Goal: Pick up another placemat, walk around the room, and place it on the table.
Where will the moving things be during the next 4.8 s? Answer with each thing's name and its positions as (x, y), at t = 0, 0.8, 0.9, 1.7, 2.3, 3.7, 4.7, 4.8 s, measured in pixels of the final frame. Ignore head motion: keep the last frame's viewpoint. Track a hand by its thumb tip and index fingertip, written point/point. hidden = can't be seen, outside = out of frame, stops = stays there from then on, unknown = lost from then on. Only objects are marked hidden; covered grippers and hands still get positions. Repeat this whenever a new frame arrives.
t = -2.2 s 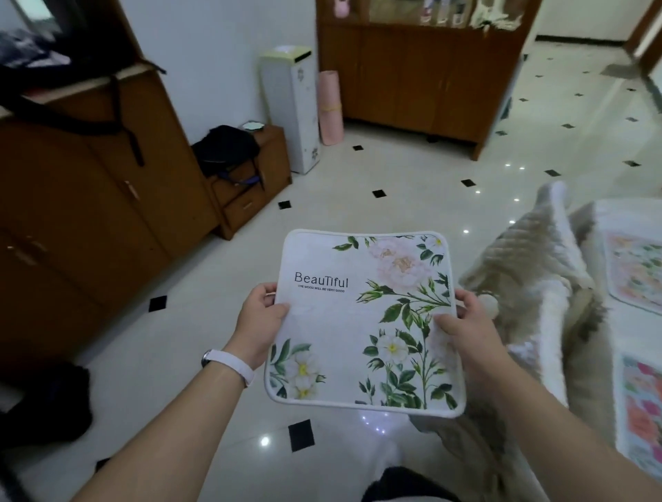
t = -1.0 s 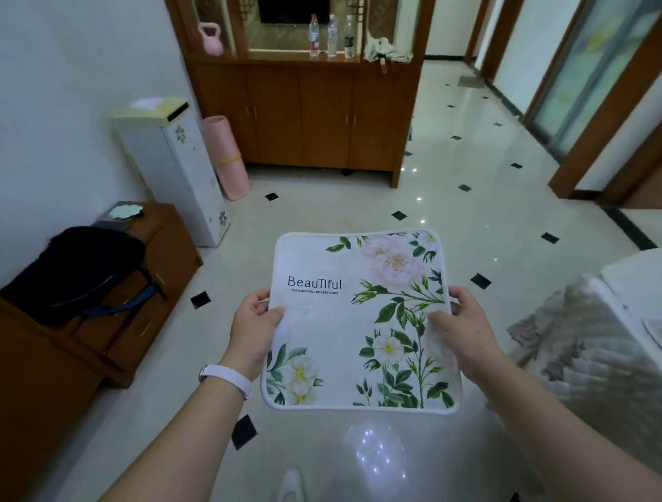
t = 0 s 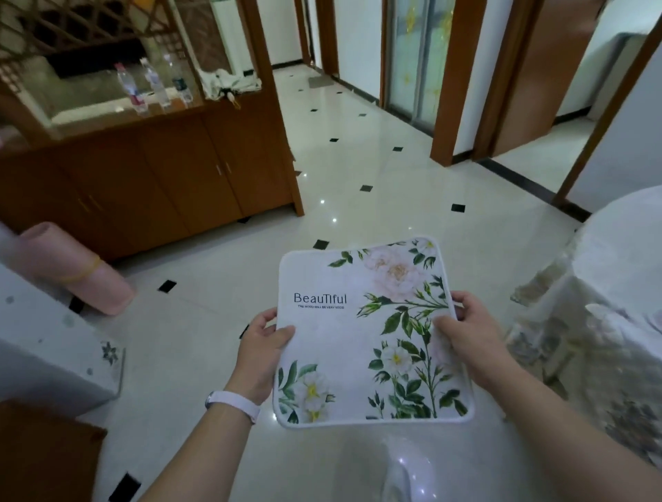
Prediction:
white floral placemat printed "Beautiful": (368, 329) (405, 200) (399, 187) (456, 160) (534, 123) outside outside outside
left hand: (294, 328)/(286, 312) (361, 190)/(360, 184) (358, 177)/(358, 172) (427, 146)/(430, 140) (502, 109)/(503, 106) outside outside outside
right hand: (438, 319)/(436, 298) (455, 200)/(459, 189) (446, 189)/(450, 179) (493, 169)/(500, 165) (573, 130)/(580, 125) outside outside outside

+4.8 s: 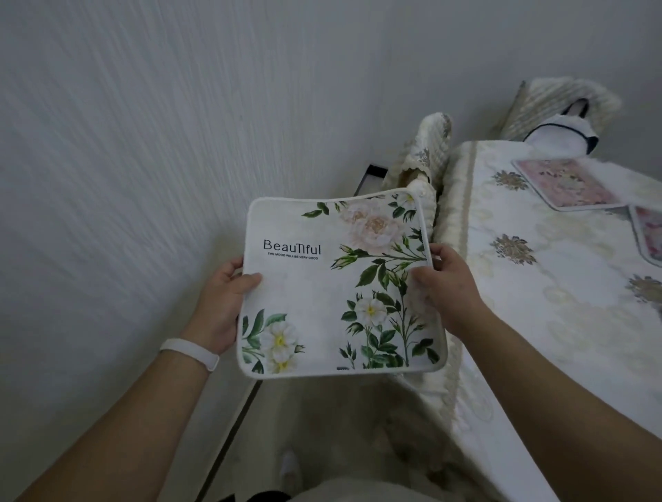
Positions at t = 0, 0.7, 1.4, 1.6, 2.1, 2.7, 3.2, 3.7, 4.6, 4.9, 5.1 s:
white floral placemat printed "Beautiful": (338, 282) (392, 233) (479, 227) (506, 264) (514, 300) (502, 308) (502, 314) (494, 311) stops
left hand: (261, 278)/(259, 262) (338, 198)/(340, 189) (449, 171)/(455, 167) (486, 199)/(493, 197) (515, 230)/(528, 231) (516, 252)/(525, 258) (513, 256)/(522, 262) (483, 255)/(504, 253) (456, 251)/(483, 258) (453, 255)/(484, 258) (452, 256)/(483, 258)
right hand: (415, 271)/(416, 253) (456, 247)/(464, 234) (540, 253)/(553, 248) (562, 298)/(577, 293) (542, 329)/(560, 329) (519, 335)/(539, 341) (512, 344)/(527, 346) (485, 336)/(506, 349) (435, 317)/(454, 330) (439, 311)/(453, 325) (438, 312)/(454, 323)

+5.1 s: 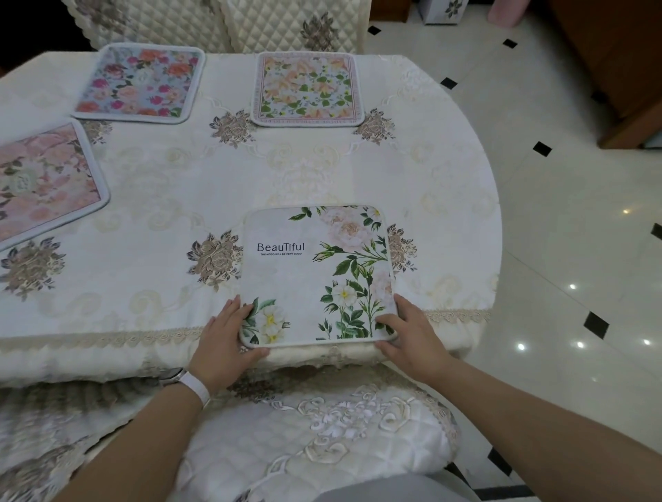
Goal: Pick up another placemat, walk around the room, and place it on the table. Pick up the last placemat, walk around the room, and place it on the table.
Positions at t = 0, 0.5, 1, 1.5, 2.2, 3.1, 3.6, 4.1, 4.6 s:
left hand: (268, 347)/(250, 302) (267, 346)/(248, 307) (301, 318)/(292, 287) (473, 251)/(450, 232) outside (613, 8)/(600, 3) outside outside outside
right hand: (378, 346)/(377, 323) (377, 347)/(377, 321) (424, 316)/(419, 292) (576, 250)/(573, 231) outside outside outside outside outside

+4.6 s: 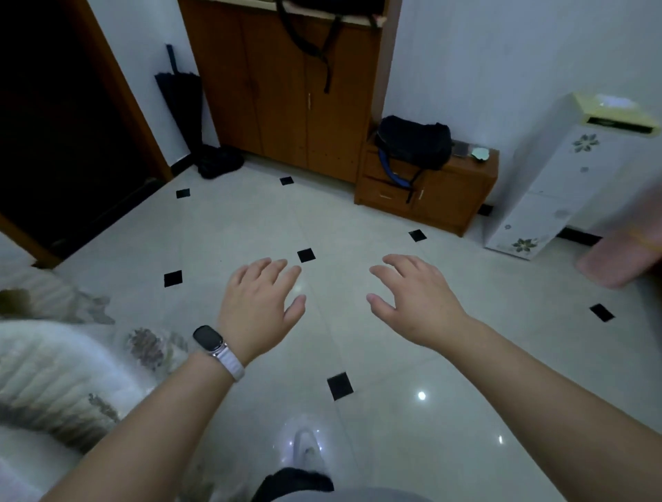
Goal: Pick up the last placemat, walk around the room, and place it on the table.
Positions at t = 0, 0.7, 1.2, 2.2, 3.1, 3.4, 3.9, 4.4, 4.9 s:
left hand: (298, 301)/(289, 280) (235, 167)/(226, 158) (212, 125)/(198, 122) (10, 122)/outside outside outside outside outside outside
right hand: (372, 298)/(375, 273) (288, 161)/(289, 152) (255, 120)/(249, 117) (47, 102)/(39, 100) outside outside outside outside outside

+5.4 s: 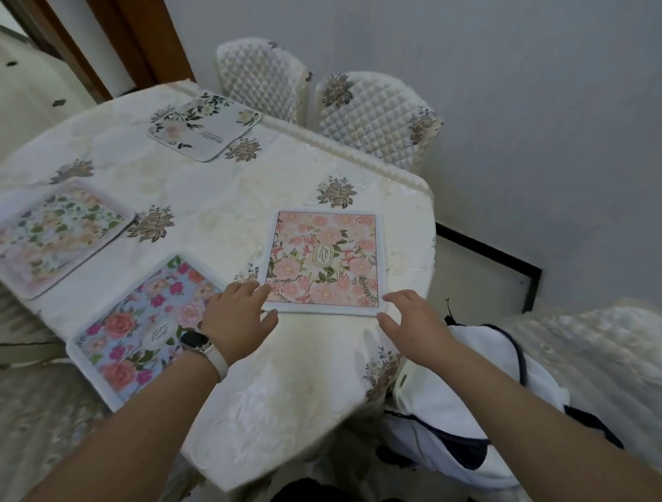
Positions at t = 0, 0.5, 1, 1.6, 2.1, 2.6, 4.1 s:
pink floral placemat: (324, 258) (323, 257) (323, 258) (330, 261) (343, 282) stops
left hand: (273, 311)/(267, 289) (266, 292)/(254, 273) (276, 278)/(262, 276) (286, 296)/(284, 291) (330, 346)/(325, 346) (346, 355)/(338, 360) (375, 370)/(330, 345)
right hand: (379, 313)/(383, 295) (371, 283)/(381, 279) (375, 274)/(380, 283) (400, 271)/(395, 268) (415, 260)/(407, 251) (414, 259)/(405, 252) (420, 289)/(411, 260)

